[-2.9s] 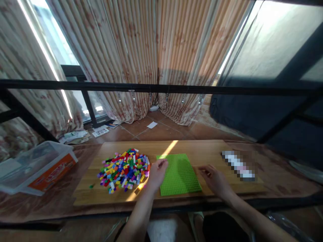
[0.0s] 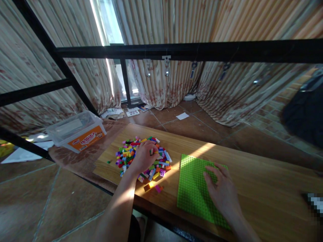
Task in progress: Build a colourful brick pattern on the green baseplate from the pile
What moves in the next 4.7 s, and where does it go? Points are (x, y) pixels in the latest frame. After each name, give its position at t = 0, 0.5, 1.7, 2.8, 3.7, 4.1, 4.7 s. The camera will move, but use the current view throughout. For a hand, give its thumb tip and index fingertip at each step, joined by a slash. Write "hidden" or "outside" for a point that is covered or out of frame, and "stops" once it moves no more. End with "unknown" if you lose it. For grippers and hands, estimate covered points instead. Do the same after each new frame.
yellow brick: hidden (186, 167) (202, 174) (200, 175) (199, 175) (202, 173) (206, 171)
left hand: (158, 154)/(158, 154) (186, 167)/(187, 165) (146, 151)/(154, 144) (156, 153)/(164, 147) (159, 156)/(165, 152) (166, 151)/(163, 152) (204, 171)/(201, 169)
right hand: (206, 173)/(206, 169) (201, 171)/(196, 168) (204, 171)/(199, 172) (203, 171)/(198, 171) (202, 171)/(197, 172) (205, 170)/(200, 171) (205, 170)/(199, 169)

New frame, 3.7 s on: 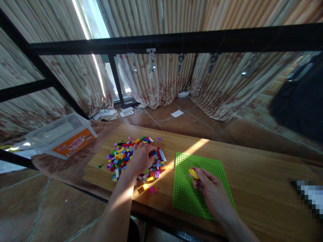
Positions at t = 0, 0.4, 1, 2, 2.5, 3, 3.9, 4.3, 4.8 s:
green baseplate: (201, 184) (201, 184) (201, 184) (201, 184) (201, 184) (201, 184) (210, 189) (211, 190) (213, 189)
yellow brick: (193, 173) (196, 171) (200, 169) (178, 180) (207, 166) (214, 173) stops
dark blue brick: hidden hidden (192, 165) (159, 144) (183, 162) (197, 172) (204, 168) (206, 171) (208, 172)
small light blue square brick: hidden hidden (194, 167) (169, 176) (166, 174) (162, 172) stops
left hand: (153, 156)/(158, 152) (159, 151)/(156, 152) (197, 169)/(194, 166) (160, 147)/(159, 143) (185, 164)/(187, 162) (196, 171)/(202, 170) (201, 171)/(207, 164) (203, 172)/(208, 172) (206, 173)/(210, 172)
right hand: (196, 169)/(191, 170) (199, 168)/(194, 169) (198, 168)/(193, 167) (170, 182)/(167, 174) (207, 163)/(202, 163) (214, 170)/(208, 168) (219, 180)/(213, 170) stops

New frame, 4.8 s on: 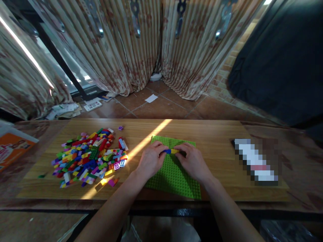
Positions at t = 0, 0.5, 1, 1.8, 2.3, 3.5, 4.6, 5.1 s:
left hand: (165, 153)/(170, 151) (165, 153)/(170, 150) (158, 148)/(164, 145) (164, 148)/(166, 152) (164, 148)/(165, 151) (160, 151)/(163, 151) (171, 151)/(166, 149) (165, 148)/(166, 150)
right hand: (178, 154)/(172, 151) (173, 151)/(170, 149) (171, 150)/(168, 150) (170, 150)/(168, 152) (169, 151)/(168, 154) (176, 154)/(174, 152) stops

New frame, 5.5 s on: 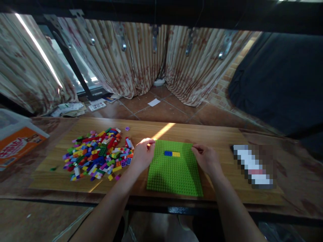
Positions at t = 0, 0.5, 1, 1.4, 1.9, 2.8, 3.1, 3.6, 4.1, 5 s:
long light blue brick: (129, 143) (129, 143) (129, 143) (129, 143) hidden hidden (126, 137) (164, 152) (173, 148) (168, 148)
left hand: (153, 144)/(156, 145) (154, 149)/(156, 146) (156, 149)/(157, 146) (157, 149)/(158, 145) (130, 139)/(131, 137) (125, 142)/(126, 140) (124, 140)/(128, 136) (164, 153)/(167, 144) (167, 149)/(169, 145) (169, 151)/(171, 150)
right hand: (193, 148)/(192, 148) (185, 146)/(183, 144) (170, 154)/(169, 153) (171, 153)/(171, 153) (171, 153)/(171, 153) (173, 151)/(172, 151) (173, 150)/(173, 150) (163, 158)/(164, 144) (173, 151)/(170, 151) (169, 155)/(168, 155)

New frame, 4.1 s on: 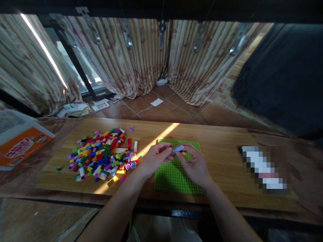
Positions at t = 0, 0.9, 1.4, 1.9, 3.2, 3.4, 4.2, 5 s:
long light blue brick: (178, 149) (173, 149) (172, 154) (177, 154) (171, 160) stops
left hand: (173, 150)/(174, 146) (174, 152)/(176, 152) (172, 155)/(177, 153) (168, 153)/(170, 149) (169, 157)/(170, 150) stops
right hand: (179, 152)/(175, 152) (174, 157)/(174, 157) (171, 162)/(170, 149) (176, 159)/(177, 148) (173, 167)/(171, 153) (176, 165)/(175, 151) (174, 166)/(173, 152) (172, 167)/(172, 152)

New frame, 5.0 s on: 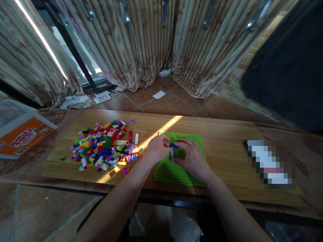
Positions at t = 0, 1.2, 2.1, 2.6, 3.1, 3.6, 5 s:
long white brick: (137, 138) (137, 138) (137, 138) (137, 138) hidden hidden (180, 146)
left hand: (170, 150)/(170, 143) (172, 145)/(170, 143) (173, 146)/(170, 144) (172, 147)/(170, 145) (151, 131)/(153, 133) (135, 132)/(136, 134) (173, 140)/(174, 138)
right hand: (173, 159)/(173, 145) (194, 139)/(190, 140) (172, 154)/(171, 157) (172, 155)/(172, 160) (193, 138)/(191, 144) (187, 141)/(185, 145) (187, 147)/(183, 148)

